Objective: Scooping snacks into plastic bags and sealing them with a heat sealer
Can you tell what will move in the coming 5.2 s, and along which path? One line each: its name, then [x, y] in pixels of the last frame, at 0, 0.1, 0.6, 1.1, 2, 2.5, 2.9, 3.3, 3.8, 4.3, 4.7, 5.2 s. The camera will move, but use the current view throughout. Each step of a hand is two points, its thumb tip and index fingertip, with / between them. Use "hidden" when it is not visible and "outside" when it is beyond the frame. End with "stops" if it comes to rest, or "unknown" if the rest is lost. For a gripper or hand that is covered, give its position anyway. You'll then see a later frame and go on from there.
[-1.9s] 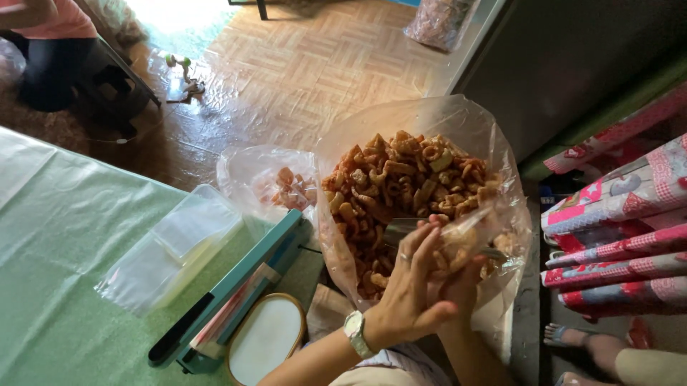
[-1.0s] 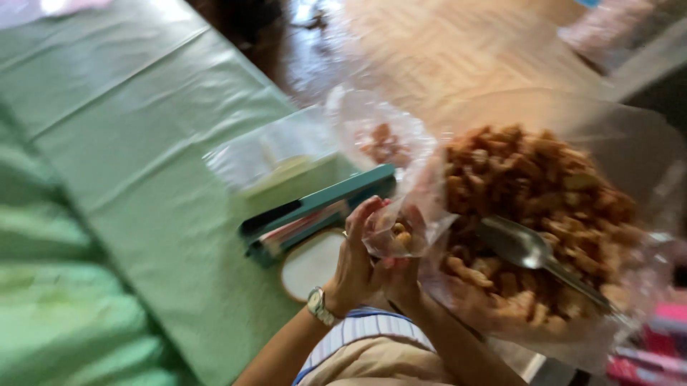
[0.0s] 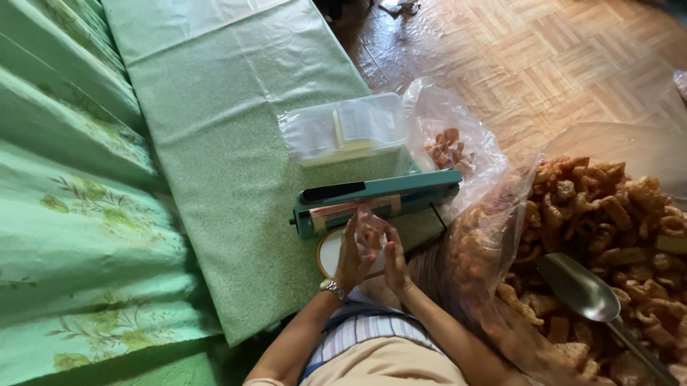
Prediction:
small clear plastic snack bag: [369, 233] [367, 233] [361, 230] [362, 235] [365, 234] [371, 243] [359, 264] [353, 243] stops
left hand: [376, 259]/[355, 216] [369, 257]/[353, 215] [349, 254]/[348, 214] [353, 233]/[352, 217] [358, 226]/[356, 211] [355, 237]/[351, 239] [333, 230]/[325, 236] [328, 206]/[321, 205] [330, 212]/[335, 202] [335, 183]/[337, 200] [332, 197]/[334, 200] [346, 199]/[348, 196]
right hand: [395, 242]/[371, 226] [392, 241]/[370, 226] [381, 238]/[371, 224] [368, 229]/[366, 217] [384, 225]/[380, 219] [397, 236]/[394, 235] [375, 226]/[376, 228] [364, 203]/[367, 205] [368, 197]/[365, 188] [347, 169]/[348, 136] [308, 178]/[312, 150] [312, 175]/[314, 149]

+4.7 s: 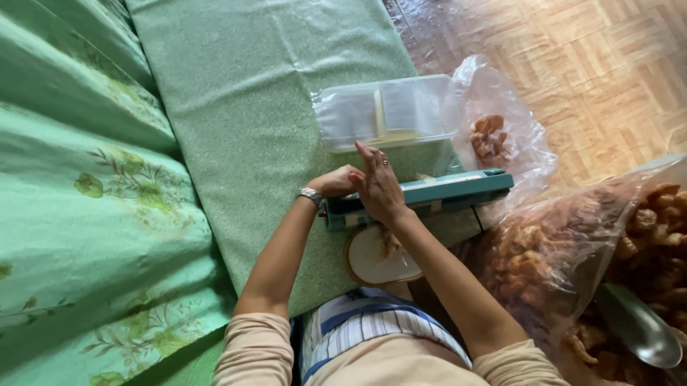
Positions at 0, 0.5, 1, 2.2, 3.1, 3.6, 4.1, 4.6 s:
small clear plastic snack bag: [389, 242] [389, 242] [389, 242] [386, 237] [383, 235] [377, 225] [373, 226] [417, 258]
teal heat sealer: [416, 197] [419, 197] [425, 197] [427, 202] [427, 203] [433, 204] stops
left hand: [362, 186]/[364, 190] [375, 188]/[376, 184] [374, 179]/[361, 172] [378, 163]/[361, 181] [375, 158]/[361, 180] [407, 153]/[378, 146] [362, 200]/[357, 194] [427, 270]/[423, 248]
right hand: [350, 177]/[356, 144] [355, 173]/[357, 141] [374, 171]/[369, 138] [382, 225]/[390, 236] [385, 225]/[391, 231] [377, 222]/[382, 222] [375, 226]/[382, 218] [437, 284]/[432, 262]

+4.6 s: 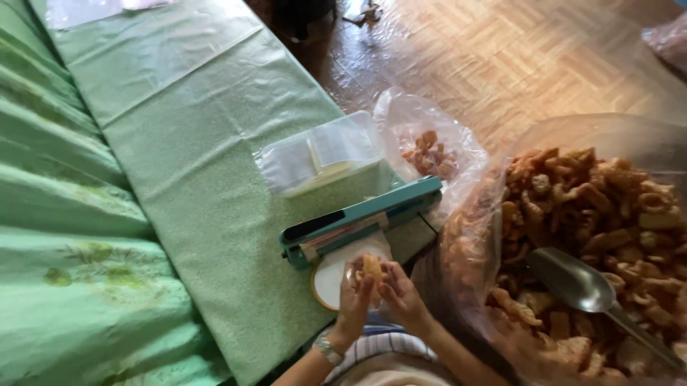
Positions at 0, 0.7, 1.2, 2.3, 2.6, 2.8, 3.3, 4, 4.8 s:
small clear plastic snack bag: [368, 270] [432, 206] [430, 159] hidden hidden hidden hidden hidden hidden
small clear plastic snack bag: hidden hidden hidden [339, 141] [383, 144] [443, 223] hidden hidden hidden
metal scoop: [584, 287] [584, 287] [584, 287] [568, 280] [576, 286] [549, 264] [539, 275] [516, 279] [516, 295]
left hand: [366, 276]/[365, 258] [424, 216]/[410, 179] [375, 122]/[374, 110] [329, 129]/[328, 130] [392, 141]/[392, 135] [439, 221]/[446, 209] [453, 286]/[462, 242] [452, 312]/[459, 262] [463, 316]/[475, 270]
right hand: [381, 287]/[377, 269] [419, 314]/[445, 273] [463, 340]/[459, 313] [618, 329]/[614, 314] [630, 306]/[623, 300] [582, 288]/[582, 270] [597, 306]/[571, 270] [575, 301]/[551, 273] [560, 306]/[544, 284]

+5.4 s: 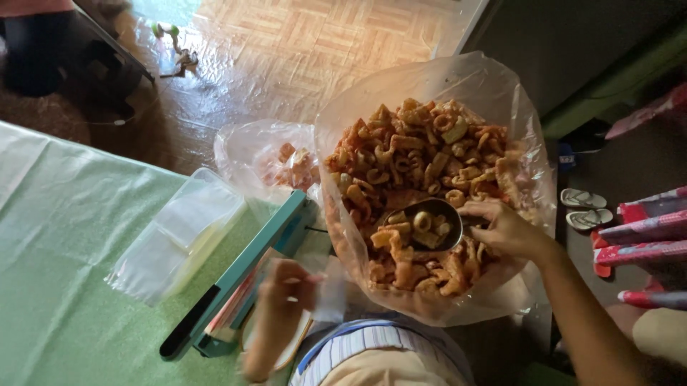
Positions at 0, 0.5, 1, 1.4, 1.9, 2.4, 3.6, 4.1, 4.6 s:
small clear plastic snack bag: [325, 287] [354, 193] [396, 172] [384, 167] [440, 206] [402, 190] [417, 180] [427, 198] [293, 299]
metal scoop: [435, 225] [442, 208] [476, 224] [472, 212] [474, 214] [448, 230] [392, 235] stops
left hand: [321, 280]/[307, 275] [354, 205]/[365, 191] [397, 199]/[396, 193] [416, 194]/[417, 195] [426, 197]/[432, 183] [405, 161]/[408, 159] [403, 234]/[442, 193] [391, 225]/[388, 171] [281, 351]/[256, 291]
right hand: [465, 230]/[450, 212] [491, 228]/[470, 209] [522, 250]/[515, 221] [525, 244]/[518, 213] [529, 232]/[517, 216] [500, 239]/[486, 231] [438, 250]/[496, 130] [403, 251]/[472, 175] [287, 326]/[272, 294]

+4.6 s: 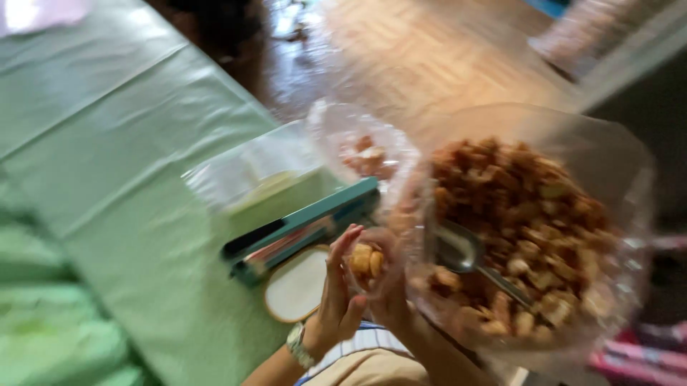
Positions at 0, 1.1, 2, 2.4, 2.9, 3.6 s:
small clear plastic snack bag: [368, 258] [302, 261] [311, 288] [296, 269] [302, 263] [302, 266]
left hand: [356, 292]/[346, 234] [288, 272]/[287, 251] [281, 264]/[271, 272] [262, 249]/[252, 249] [261, 252]/[270, 241] [266, 246]/[276, 236]
right hand: [373, 273]/[356, 244] [309, 266]/[303, 246] [312, 250]/[315, 252] [296, 232]/[299, 236] [297, 228]/[299, 223] [259, 204]/[255, 177]

